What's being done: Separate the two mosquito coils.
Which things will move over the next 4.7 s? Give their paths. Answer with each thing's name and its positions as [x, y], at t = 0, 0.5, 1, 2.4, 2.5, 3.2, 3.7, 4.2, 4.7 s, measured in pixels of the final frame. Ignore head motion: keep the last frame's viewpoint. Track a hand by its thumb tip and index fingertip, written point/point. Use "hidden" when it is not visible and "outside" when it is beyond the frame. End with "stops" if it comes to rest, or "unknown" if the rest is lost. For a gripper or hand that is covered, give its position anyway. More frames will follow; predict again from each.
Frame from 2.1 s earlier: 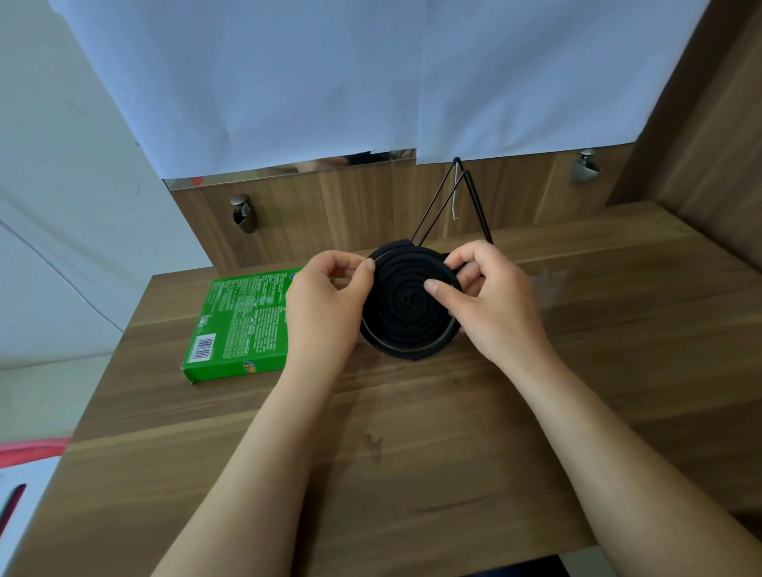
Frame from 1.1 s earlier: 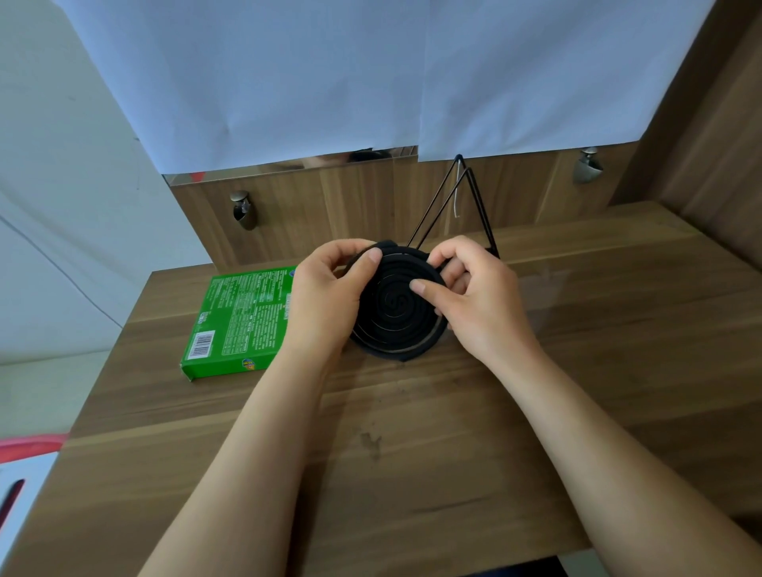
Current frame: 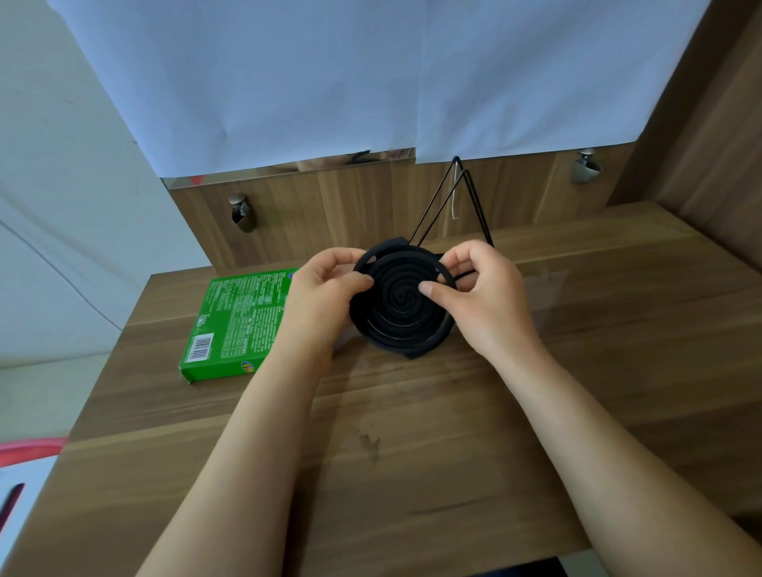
left hand: [365, 283]/[373, 264] [354, 289]/[380, 264] [405, 300]/[375, 255] [393, 285]/[388, 268] [394, 287]/[390, 268] [390, 272]/[408, 269] [380, 261]/[412, 260] [372, 260]/[402, 263] [376, 259]/[406, 263]
right hand: [419, 284]/[438, 268] [423, 272]/[434, 265] [422, 274]/[430, 267] [428, 277]/[432, 256] [412, 286]/[428, 256] [413, 294]/[430, 258] [418, 293]/[433, 253] [417, 289]/[418, 260] [427, 284]/[425, 260]

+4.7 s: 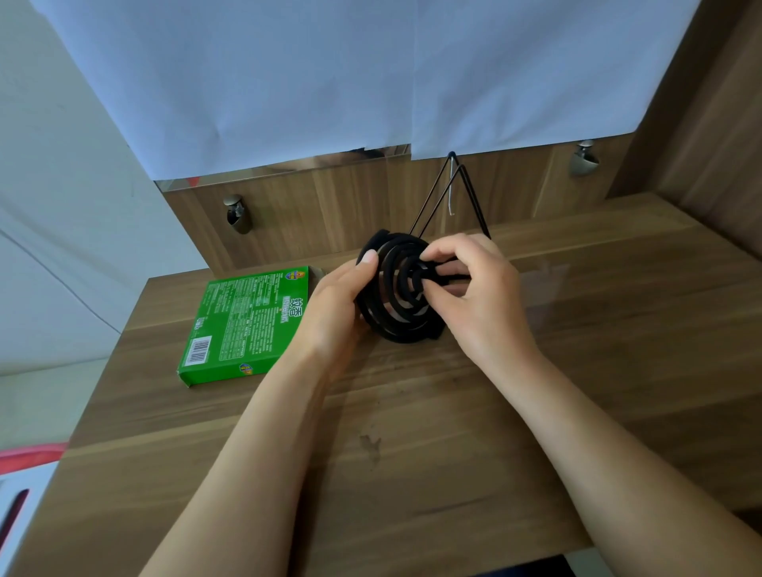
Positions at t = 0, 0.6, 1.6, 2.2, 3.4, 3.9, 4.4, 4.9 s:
black spiral mosquito coil: [407, 284] [403, 288] [404, 289] [400, 289] [427, 269] [452, 262] [452, 264] [441, 277]
black spiral mosquito coil: [399, 289] [396, 293] [394, 293] [388, 296] [413, 298] [409, 317] [411, 341] [407, 345]
left hand: [373, 258]/[403, 261] [373, 248]/[412, 263] [368, 246]/[394, 268] [364, 248]/[378, 280] [378, 268]/[383, 272] [370, 275]/[375, 282] [373, 301]/[377, 297] [371, 309]/[377, 298]
right hand: [425, 282]/[422, 258] [425, 283]/[418, 269] [424, 280]/[411, 276] [423, 285]/[408, 280] [438, 265]/[441, 250] [453, 264]/[451, 250] [455, 271]/[450, 254] [447, 282]/[453, 256]

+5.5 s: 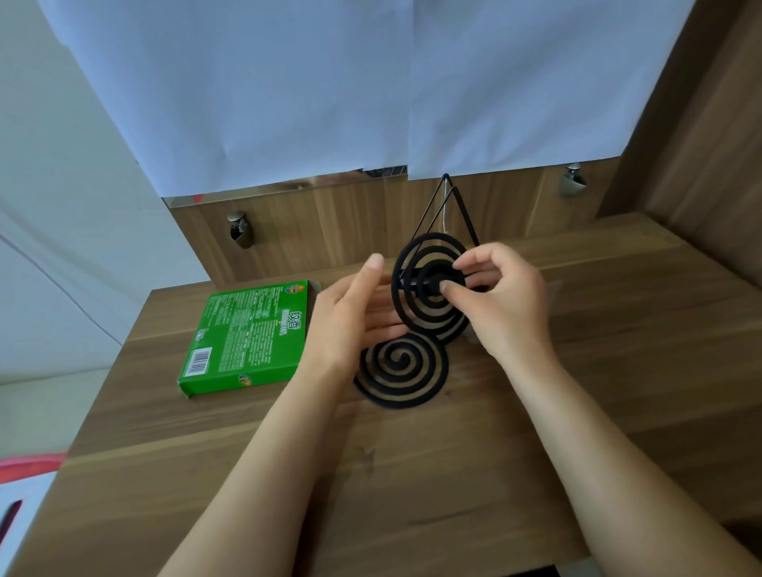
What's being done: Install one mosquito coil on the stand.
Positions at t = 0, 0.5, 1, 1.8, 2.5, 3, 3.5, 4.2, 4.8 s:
black spiral mosquito coil: [433, 287] [435, 254] [432, 216] [461, 95] [447, 158] [446, 181] [447, 187] [447, 191] [454, 188]
left hand: [383, 260]/[406, 276] [393, 250]/[411, 256] [385, 214]/[401, 217] [393, 103]/[402, 75] [390, 159]/[395, 138] [393, 184]/[402, 166] [416, 210]/[403, 178] [407, 278]/[426, 241] [408, 288]/[418, 234]
right hand: [442, 281]/[456, 265] [495, 244]/[483, 229] [495, 210]/[490, 188] [517, 103]/[522, 82] [498, 170]/[500, 153] [501, 187]/[496, 176] [500, 196]/[495, 185] [497, 203]/[496, 190] [503, 201]/[502, 188]

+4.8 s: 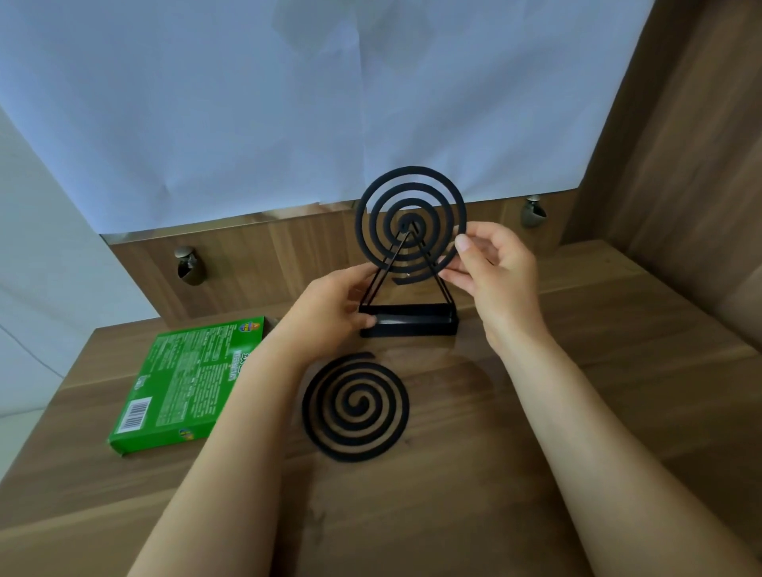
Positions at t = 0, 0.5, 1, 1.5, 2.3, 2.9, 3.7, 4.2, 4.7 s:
black spiral mosquito coil: [411, 224] [410, 224] [412, 224] [404, 245] [401, 264] [401, 264] [399, 268] stops
left hand: [369, 324]/[379, 268] [370, 332]/[377, 268] [371, 331]/[376, 269] [369, 330]/[377, 283] [370, 329]/[374, 288] [357, 253]/[361, 244] [347, 261]/[356, 260] [356, 270]/[357, 257] [351, 238]/[345, 216]
right hand: [461, 237]/[458, 225] [461, 239]/[456, 227] [464, 238]/[459, 226] [459, 247]/[450, 238] [455, 257]/[446, 249] [455, 257]/[447, 248] [451, 267]/[445, 256] [454, 264]/[446, 251] [469, 247]/[460, 234]

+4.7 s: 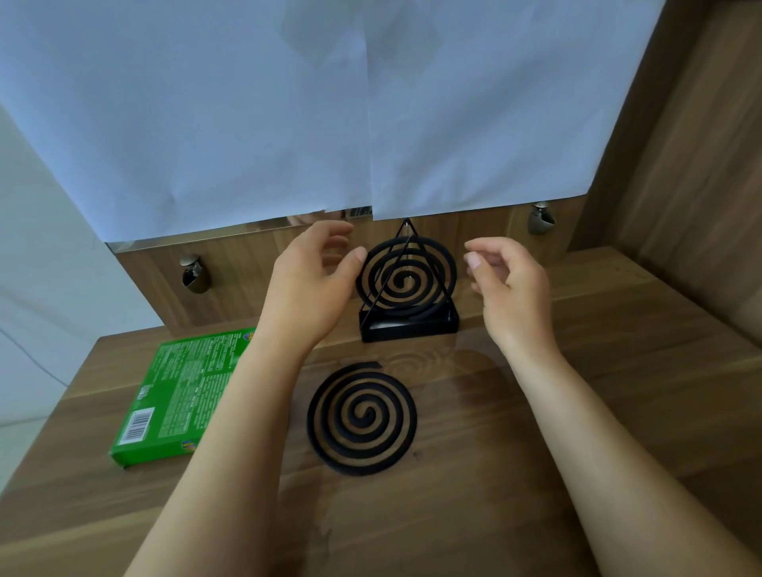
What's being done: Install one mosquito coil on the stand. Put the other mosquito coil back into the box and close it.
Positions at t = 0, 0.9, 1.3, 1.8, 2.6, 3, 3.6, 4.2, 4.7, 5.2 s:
black spiral mosquito coil: [362, 416] [362, 416] [371, 422] [328, 389] [307, 358] [286, 350] [232, 312] [222, 328] hidden hidden
green mosquito coil box: [189, 394] [189, 394] [189, 394] [189, 394] [195, 402] [193, 401] [204, 377] [196, 379] [197, 372] [197, 363]
left hand: [357, 245]/[352, 223] [430, 442]/[376, 330] [414, 456]/[375, 338] [370, 445]/[327, 313] [232, 455]/[257, 316] [237, 442]/[235, 300] [254, 405]/[187, 279] [247, 403]/[180, 282] [249, 387]/[163, 282] [257, 349]/[133, 286]
right hand: [477, 254]/[468, 241] [426, 351]/[412, 339] [406, 381]/[405, 355] [364, 375]/[357, 351] [338, 354]/[344, 317] [318, 349]/[325, 320] [256, 288]/[255, 263] [223, 308]/[221, 287] [205, 291]/[199, 285] [234, 335]/[262, 311]

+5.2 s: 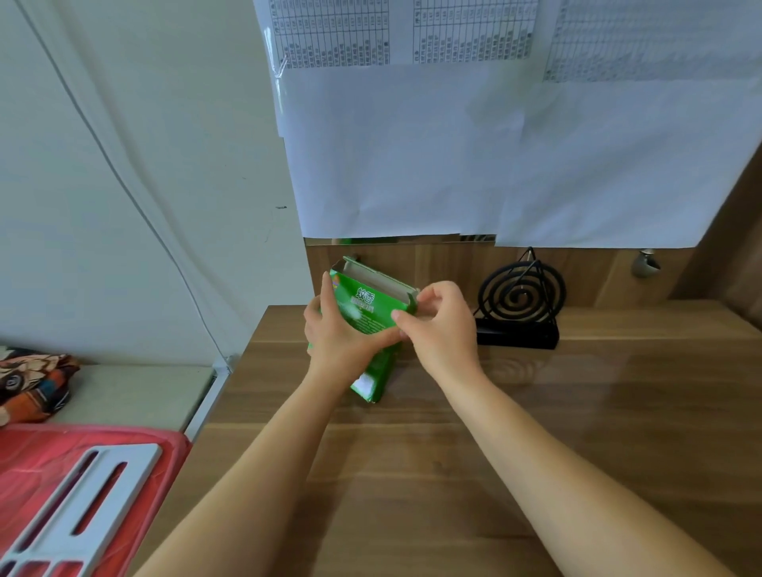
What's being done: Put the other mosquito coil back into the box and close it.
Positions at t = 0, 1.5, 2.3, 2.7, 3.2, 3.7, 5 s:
green mosquito coil box: [371, 327] [375, 334] [378, 336] [377, 336] [379, 324] [364, 306] [355, 334]
left hand: [409, 326]/[327, 270] [323, 289]/[335, 276] [344, 283]/[338, 292] [345, 289]/[339, 282] [362, 317]/[333, 292] [374, 291]/[381, 292] [316, 317]/[324, 314]
right hand: [396, 313]/[419, 299] [414, 282]/[406, 276] [414, 286]/[409, 290] [408, 305]/[410, 287] [396, 338]/[411, 312] [361, 315]/[355, 295] [358, 316]/[392, 283]

